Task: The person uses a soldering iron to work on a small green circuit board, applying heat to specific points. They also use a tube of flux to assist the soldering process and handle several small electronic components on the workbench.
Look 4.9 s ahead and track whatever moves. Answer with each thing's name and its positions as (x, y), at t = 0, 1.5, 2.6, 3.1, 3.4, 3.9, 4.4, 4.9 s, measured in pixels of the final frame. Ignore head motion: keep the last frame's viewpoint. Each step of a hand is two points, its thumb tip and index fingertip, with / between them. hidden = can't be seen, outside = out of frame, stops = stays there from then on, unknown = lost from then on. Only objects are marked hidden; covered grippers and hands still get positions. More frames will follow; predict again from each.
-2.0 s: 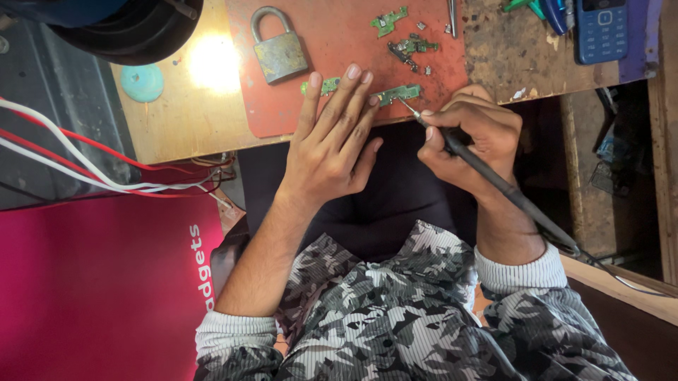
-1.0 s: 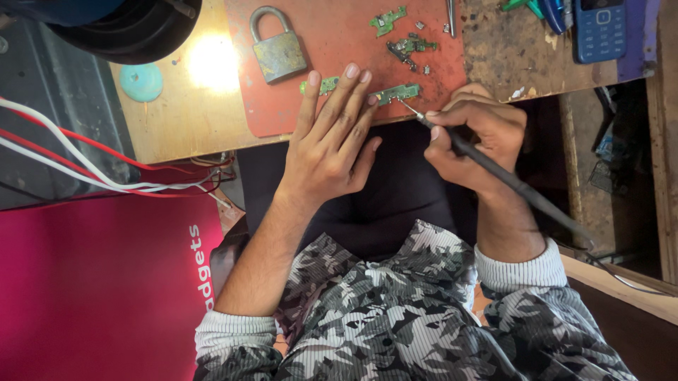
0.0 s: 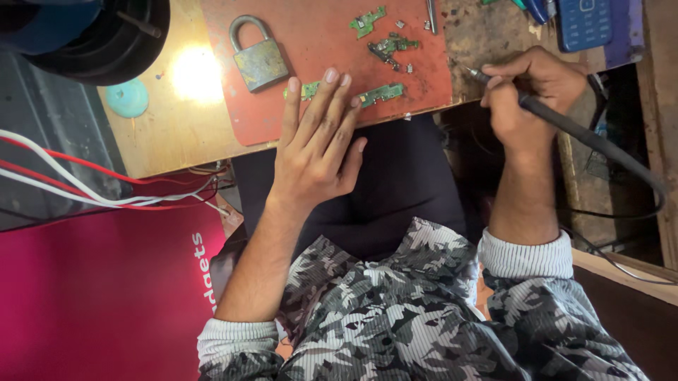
black soldering iron: (572, 129) (537, 147) (481, 155) (486, 155) (486, 154) (500, 149) (491, 156) (474, 160)
right hand: (503, 66)/(490, 72) (468, 96)/(469, 96) (415, 118)/(417, 108) (415, 118)/(417, 110) (416, 118)/(419, 109) (439, 104)/(441, 98) (425, 118)/(427, 110) (409, 125)/(411, 117)

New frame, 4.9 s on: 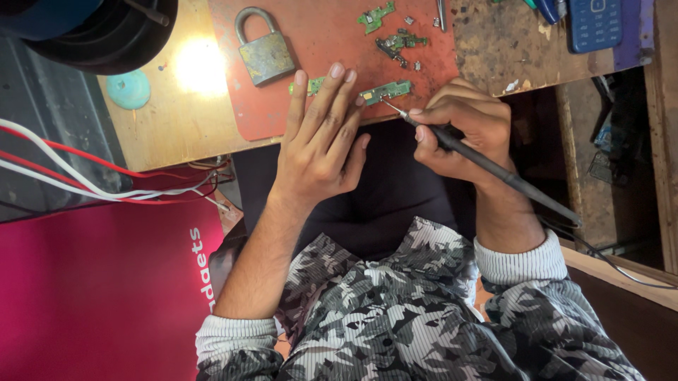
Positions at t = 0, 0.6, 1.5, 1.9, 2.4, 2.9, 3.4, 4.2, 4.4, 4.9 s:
black soldering iron: (482, 161) (479, 161) (485, 161) (487, 161) (487, 161) (513, 156) (489, 119) (467, 105) stops
long green circuit board: (385, 92) (385, 92) (385, 92) (385, 92) (385, 92) (385, 92) (386, 83) (358, 72) (357, 57) hidden
left hand: (361, 131)/(359, 104) (360, 132)/(362, 101) (361, 133)/(362, 101) (361, 132)/(363, 102) (361, 131)/(363, 101) (367, 137)/(368, 112) (381, 134)/(370, 74) (368, 81)/(343, 24) (350, 43)/outside (385, 50)/outside
right hand: (416, 124)/(419, 116) (415, 123)/(416, 112) (420, 120)/(422, 110) (422, 120)/(424, 111) (423, 122)/(425, 112) (455, 111)/(453, 104) (457, 70)/(456, 55) (434, 77)/(441, 59) stops

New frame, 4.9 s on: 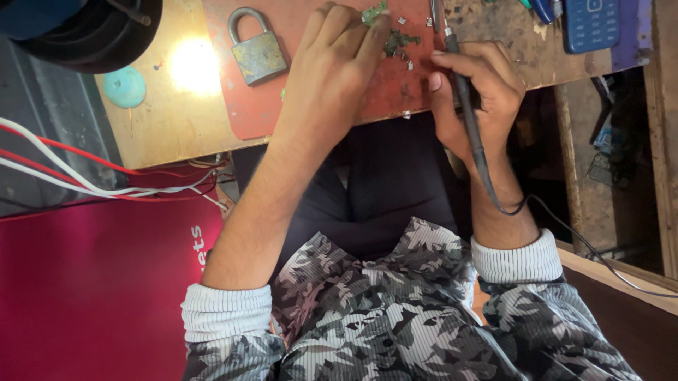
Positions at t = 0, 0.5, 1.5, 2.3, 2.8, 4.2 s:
black soldering iron: (464, 102) (468, 99) (493, 136) (482, 132) (488, 131) (483, 137)
small black circuit board: (393, 50) (393, 43) (379, 90) (370, 88) stops
short dark green circuit board: (402, 39) (399, 20) stops
left hand: (380, 45)/outside (381, 44)/outside (371, 94)/(364, 75) (366, 99)/(350, 96) (366, 97)/(352, 80) (364, 95)/(361, 79)
right hand: (431, 73)/(439, 54) (437, 71)/(444, 55) (441, 98)/(441, 81) (422, 111)/(422, 102) stops

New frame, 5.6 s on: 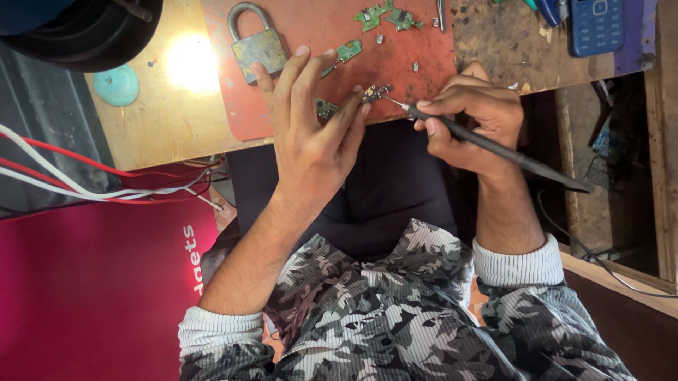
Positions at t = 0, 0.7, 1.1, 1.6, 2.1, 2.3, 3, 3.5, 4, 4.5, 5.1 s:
black soldering iron: (485, 143) (485, 142) (485, 143) (495, 137) (602, 111) (612, 100) (518, 117) (499, 112) (400, 137) (388, 129) (480, 113)
small black circuit board: (374, 94) (373, 95) (373, 96) (372, 94) (378, 94) (379, 94) (378, 95) (383, 108) (334, 179) (293, 158) (373, 108)
left hand: (363, 102)/(360, 87) (365, 99)/(363, 84) (367, 97)/(365, 81) (364, 102)/(362, 86) (365, 108)/(362, 94) (366, 108)/(363, 94) (365, 109)/(362, 95) (365, 115)/(367, 116) (324, 184)/(305, 187) (279, 165)/(266, 164) (359, 118)/(353, 111)
right hand: (424, 117)/(425, 108) (424, 117)/(424, 108) (423, 117)/(423, 107) (444, 99)/(443, 89) (582, 46)/(578, 32) (597, 37)/(597, 25) (486, 74)/(501, 64) (470, 79)/(482, 66) (358, 109)/(352, 88) (344, 102)/(335, 79) (453, 92)/(454, 64)

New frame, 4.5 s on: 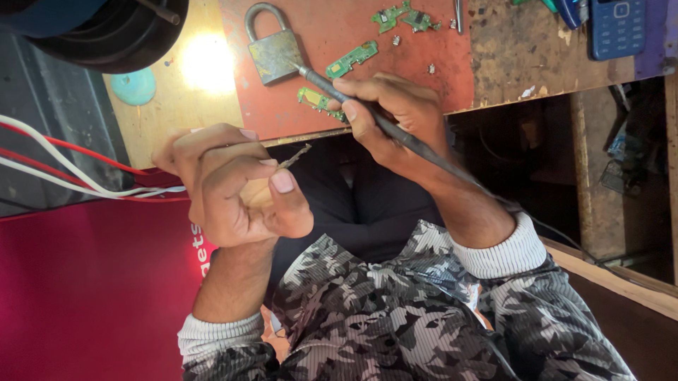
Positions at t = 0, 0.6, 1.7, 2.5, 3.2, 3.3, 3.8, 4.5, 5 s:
black soldering iron: (392, 129) (484, 114) (477, 160) (477, 159) (476, 160) (476, 160) (474, 159) (480, 159) (494, 142)
small black circuit board: (295, 158) (376, 108) (382, 99) stops
left hand: (281, 164)/(269, 163) (362, 118)/(356, 111) (371, 111)/(364, 95) (371, 112)/(363, 96) (371, 113)/(362, 96) (371, 112)/(363, 95) (371, 113)/(362, 96) (371, 112)/(363, 97) (374, 108)/(366, 90)
right hand: (348, 102)/(339, 79) (458, 93)/(458, 65) (424, 129)/(429, 121) (424, 128)/(429, 119) (424, 130)/(426, 123) (423, 130)/(425, 122) (423, 129)/(423, 121) (427, 129)/(431, 118) (456, 99)/(461, 79)

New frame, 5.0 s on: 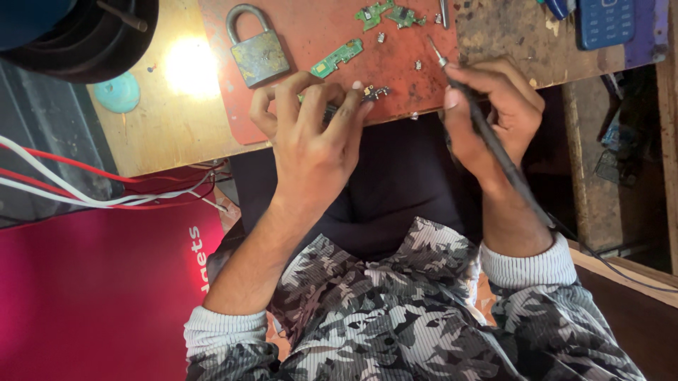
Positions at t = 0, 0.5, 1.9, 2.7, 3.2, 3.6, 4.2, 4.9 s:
black soldering iron: (489, 135) (495, 129) (453, 122) (488, 128) (514, 124) (513, 134) (500, 123) (516, 112)
small black circuit board: (374, 93) (376, 93) (358, 75) (358, 75) (358, 75) (358, 75) (358, 75) hidden
short dark green circuit board: (405, 17) (405, 17) (391, 85) stops
left hand: (366, 104)/(357, 86) (364, 103)/(356, 88) (335, 102)/(330, 89) (391, 124)/(385, 95) (358, 106)/(352, 94) (383, 140)/(372, 111) (387, 147)/(379, 103) (368, 99)/(377, 64)
right hand: (450, 93)/(454, 72) (462, 84)/(462, 64) (410, 107)/(418, 88) (452, 88)/(447, 76) (482, 87)/(483, 71) (454, 108)/(459, 98) (445, 93)/(448, 82) (485, 79)/(479, 75)

